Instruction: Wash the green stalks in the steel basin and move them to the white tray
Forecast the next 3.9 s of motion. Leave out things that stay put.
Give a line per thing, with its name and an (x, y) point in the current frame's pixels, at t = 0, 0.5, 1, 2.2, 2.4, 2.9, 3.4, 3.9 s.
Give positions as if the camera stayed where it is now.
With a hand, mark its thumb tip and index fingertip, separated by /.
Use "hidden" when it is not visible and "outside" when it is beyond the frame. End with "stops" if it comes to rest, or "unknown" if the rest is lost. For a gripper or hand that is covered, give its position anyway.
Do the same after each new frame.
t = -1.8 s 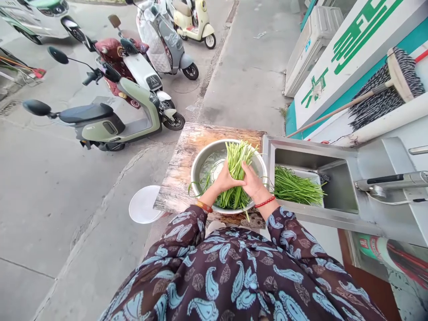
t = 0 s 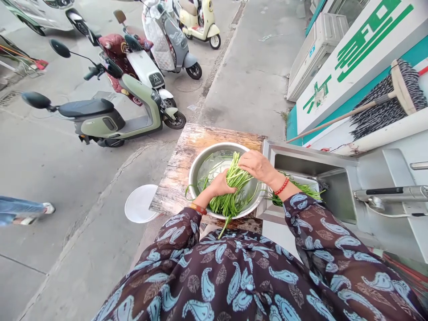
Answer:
right hand: (239, 166)/(238, 169) (247, 148)/(244, 151) (243, 164)/(239, 167) (254, 127)/(257, 115) (249, 139)/(250, 126) (244, 167)/(242, 170) (244, 164)/(246, 166) (245, 171)/(245, 174)

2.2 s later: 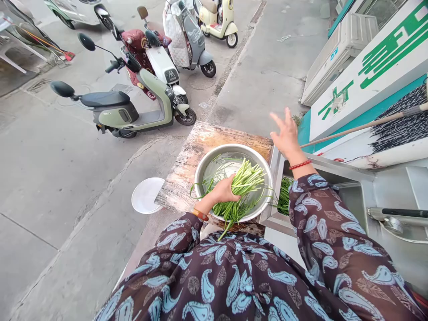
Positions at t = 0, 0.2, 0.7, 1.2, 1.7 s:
right hand: (266, 131)/(270, 118) (260, 143)/(262, 130) (252, 171)/(249, 174) (253, 168)/(254, 170) (253, 175)/(253, 179)

